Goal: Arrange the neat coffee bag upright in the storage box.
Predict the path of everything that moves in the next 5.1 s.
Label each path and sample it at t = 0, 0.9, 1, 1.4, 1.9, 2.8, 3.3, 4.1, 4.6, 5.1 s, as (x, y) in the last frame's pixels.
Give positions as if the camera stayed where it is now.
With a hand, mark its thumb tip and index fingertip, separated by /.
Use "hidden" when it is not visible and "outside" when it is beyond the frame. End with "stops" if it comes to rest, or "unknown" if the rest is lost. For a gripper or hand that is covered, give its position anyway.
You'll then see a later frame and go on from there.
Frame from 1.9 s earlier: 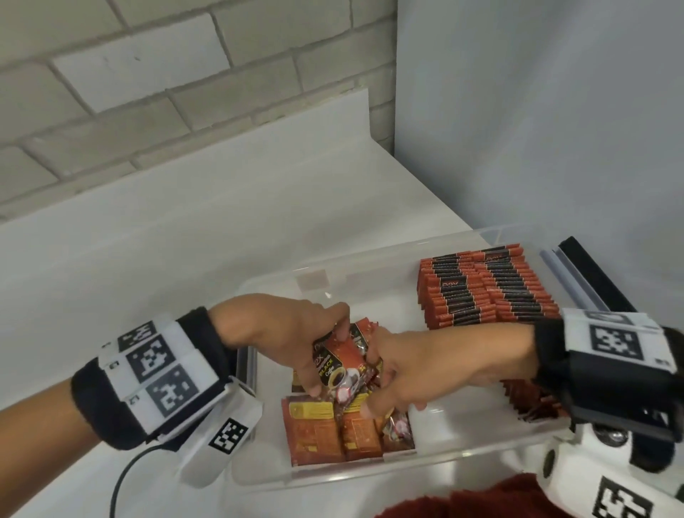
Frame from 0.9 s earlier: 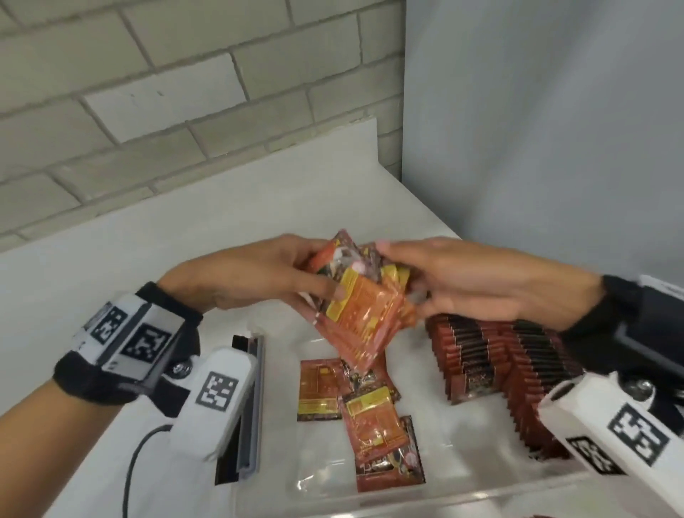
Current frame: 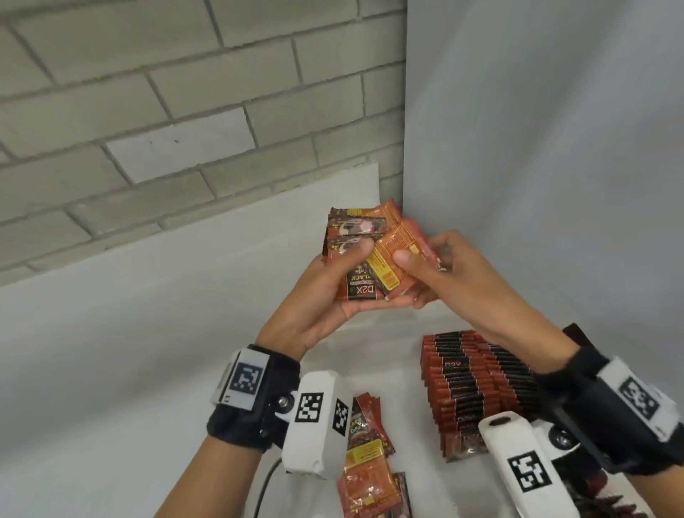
bunch of red-orange coffee sachets: (374, 252) (365, 256) (366, 256) (352, 250) (360, 261) (373, 253) (374, 251) (387, 251) (375, 279) (382, 306)
left hand: (375, 246)/(389, 234) (367, 244)/(379, 237) (368, 246)/(381, 238) (355, 237)/(364, 229) (355, 238)/(372, 233) (370, 251)/(372, 233) (346, 231)/(364, 228) (316, 215)/(380, 226) (393, 258)/(412, 250) (405, 298)/(408, 297)
right hand: (396, 257)/(412, 247) (420, 255)/(410, 221) (425, 257)/(410, 226) (431, 233)/(422, 225) (375, 290)/(373, 267) (389, 262)/(398, 236) (394, 260)/(397, 240) (412, 247)/(403, 236) (388, 258)/(389, 226) (363, 352)/(332, 274)

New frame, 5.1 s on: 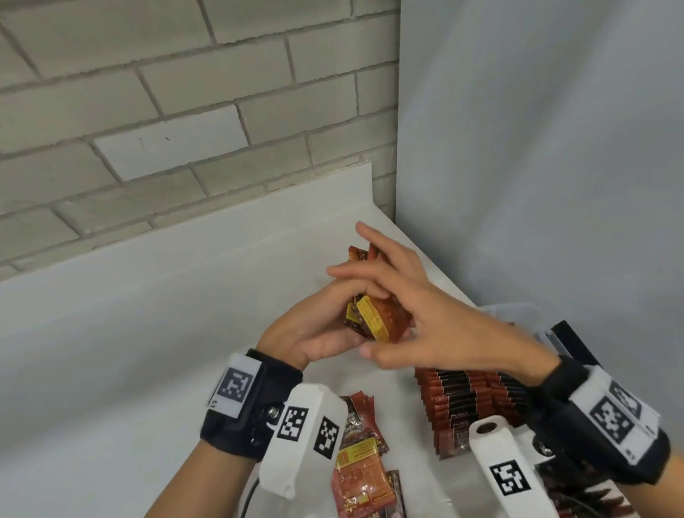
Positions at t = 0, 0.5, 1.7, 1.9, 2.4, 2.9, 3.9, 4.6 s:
bunch of red-orange coffee sachets: (376, 304) (374, 298) (383, 304) (380, 303) (377, 291) (361, 290) (342, 259) (350, 262)
red and black coffee sachet: hidden hidden hidden hidden hidden (393, 245) (417, 283) (466, 449)
left hand: (399, 296)/(402, 295) (402, 249)/(416, 270) (380, 251)/(426, 278) (357, 230)/(416, 278) (386, 283)/(404, 271) (359, 234)/(397, 253) (362, 242)/(357, 219) (358, 251)/(360, 225)
right hand: (357, 350)/(326, 272) (368, 343)/(353, 234) (360, 346)/(353, 257) (354, 342)/(358, 227) (356, 317)/(380, 209) (410, 238)/(407, 229) (453, 290)/(442, 285) (470, 432)/(464, 430)

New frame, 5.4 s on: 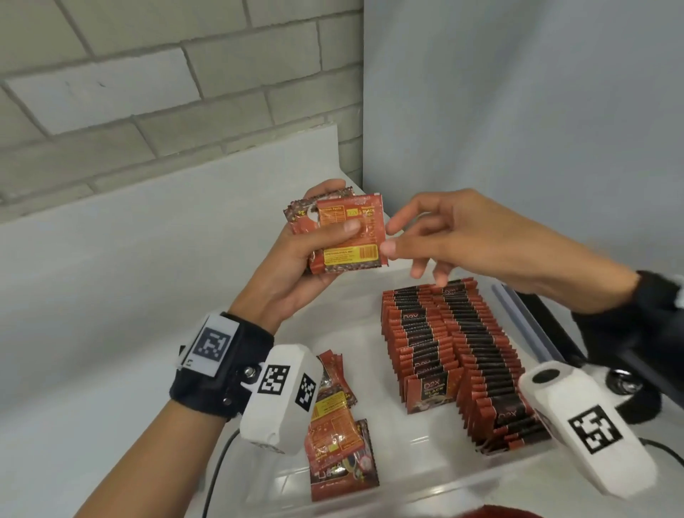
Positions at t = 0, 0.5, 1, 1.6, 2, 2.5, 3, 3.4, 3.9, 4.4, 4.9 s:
bunch of red-orange coffee sachets: (333, 230) (336, 243) (319, 236) (312, 219) (318, 218) (323, 224) (338, 237) (345, 250) (339, 253) (332, 239) (335, 241)
red and black coffee sachet: hidden (361, 204) (360, 235) (368, 219) (415, 357) (429, 397) stops
red and black coffee sachet: hidden hidden hidden hidden (326, 231) (330, 235) (346, 241) (360, 257) (371, 231) (373, 229) (437, 368)
left hand: (359, 227)/(351, 184) (317, 179)/(362, 195) (349, 221)/(357, 196) (353, 211)/(352, 191) (325, 202)/(339, 195) (334, 212)/(347, 203) (364, 232)/(364, 214) (372, 247)/(379, 227) (369, 241)/(376, 222) (370, 244)/(375, 215) (350, 213)/(363, 218)
right hand: (380, 245)/(383, 232) (385, 217)/(390, 207) (406, 218)/(383, 204) (383, 242)/(392, 240) (435, 345)/(429, 336) (431, 391)/(433, 390) (425, 349)/(425, 345) (374, 247)/(383, 237) (397, 226)/(394, 225) (395, 244)/(396, 237) (449, 361)/(445, 354)

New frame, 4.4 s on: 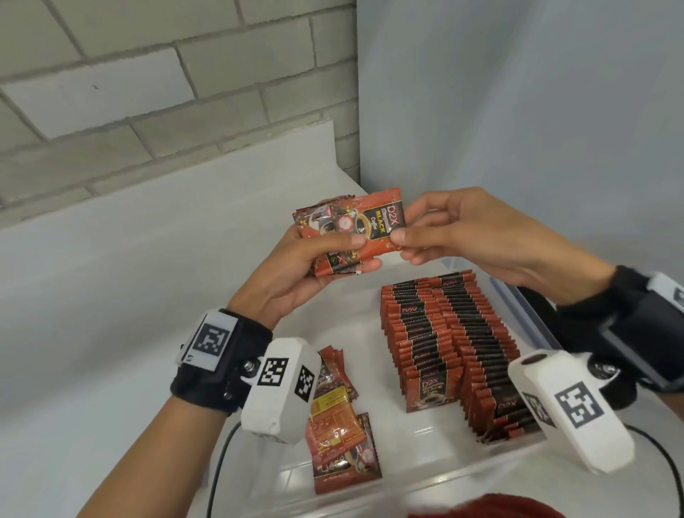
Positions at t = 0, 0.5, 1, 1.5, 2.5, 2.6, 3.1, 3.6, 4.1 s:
bunch of red-orange coffee sachets: (329, 235) (331, 237) (334, 238) (337, 238) (339, 255) (337, 254) (331, 240) stops
red and black coffee sachet: (369, 224) (435, 360) (431, 396) (434, 395) (434, 395) (434, 395) (434, 395) hidden hidden
red and black coffee sachet: hidden (337, 245) (339, 244) (343, 241) (375, 224) (370, 223) (395, 242) (433, 395) (434, 399)
left hand: (367, 238)/(371, 210) (346, 208)/(359, 214) (348, 214)/(362, 213) (348, 215)/(360, 213) (367, 242)/(373, 219) (371, 245)/(372, 218) (355, 214)/(365, 214) (351, 223)/(358, 216) (349, 221)/(357, 217)
right hand: (391, 239)/(393, 231) (448, 353)/(443, 347) (437, 391)/(450, 386) (436, 367)/(448, 359) (394, 205)/(384, 205) (389, 204)/(379, 205) (426, 249)/(419, 250) (446, 386)/(460, 388) (439, 397)/(462, 388)

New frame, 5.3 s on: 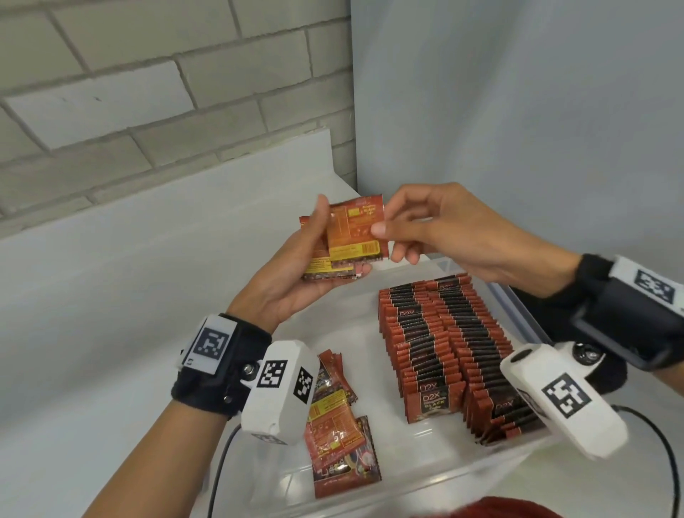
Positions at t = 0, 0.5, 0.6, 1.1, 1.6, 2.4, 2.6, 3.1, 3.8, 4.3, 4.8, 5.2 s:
bunch of red-orange coffee sachets: (328, 254) (324, 241) (321, 237) (319, 232) (321, 237) (323, 242) (326, 242) (335, 245) (327, 247) (321, 232) (315, 229) (318, 234)
red and black coffee sachet: (356, 229) (371, 251) (365, 247) (369, 224) (398, 236) (432, 411) (433, 411) (439, 411) stops
red and black coffee sachet: hidden hidden hidden hidden hidden hidden hidden hidden (365, 207) (370, 244) (373, 224) (419, 358)
left hand: (331, 195)/(369, 213) (356, 238)/(363, 220) (353, 235)/(358, 211) (355, 240)/(357, 216) (342, 216)/(348, 208) (336, 230)/(350, 217) (338, 231)/(350, 220) (355, 237)/(358, 218) (315, 190)/(355, 217) (353, 227)/(354, 205) (356, 226)/(355, 204) (346, 224)/(345, 204)
right hand: (374, 230)/(379, 228) (394, 237)/(381, 216) (397, 251)/(383, 209) (388, 237)/(392, 231) (425, 235)/(413, 227) (436, 408)/(421, 406) (436, 410)/(418, 404) (400, 327)/(399, 325) (374, 221)/(377, 211) (404, 201)/(381, 202) (388, 234)/(390, 230) (453, 355)/(438, 349)

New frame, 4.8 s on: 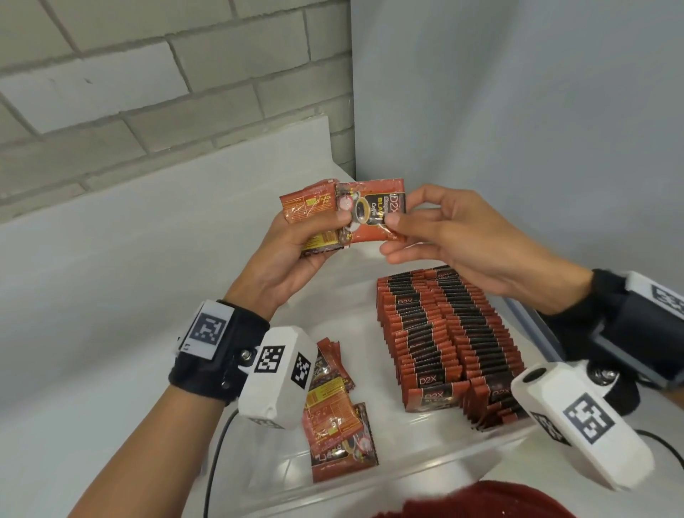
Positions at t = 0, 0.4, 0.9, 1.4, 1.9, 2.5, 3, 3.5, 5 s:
bunch of red-orange coffee sachets: (313, 216) (316, 221) (319, 222) (320, 222) (336, 229) (357, 227) (384, 209) (445, 384) (442, 391)
red and black coffee sachet: (372, 210) (418, 345) (433, 401) (433, 400) (437, 404) (437, 404) (437, 404) (437, 404) hidden
left hand: (355, 213)/(354, 190) (344, 210)/(344, 190) (346, 217)/(349, 193) (350, 221)/(350, 211) (359, 236)/(365, 220) (342, 201)/(362, 209) (360, 213)/(348, 219) (374, 328)/(378, 337) (387, 400)/(420, 381)
right hand: (387, 220)/(389, 216) (451, 341)/(436, 336) (437, 394)/(451, 382) (441, 410)/(452, 379) (353, 208)/(354, 193) (390, 231)/(372, 208) (411, 234)/(400, 228) (462, 386)/(469, 382) (404, 426)/(420, 440)

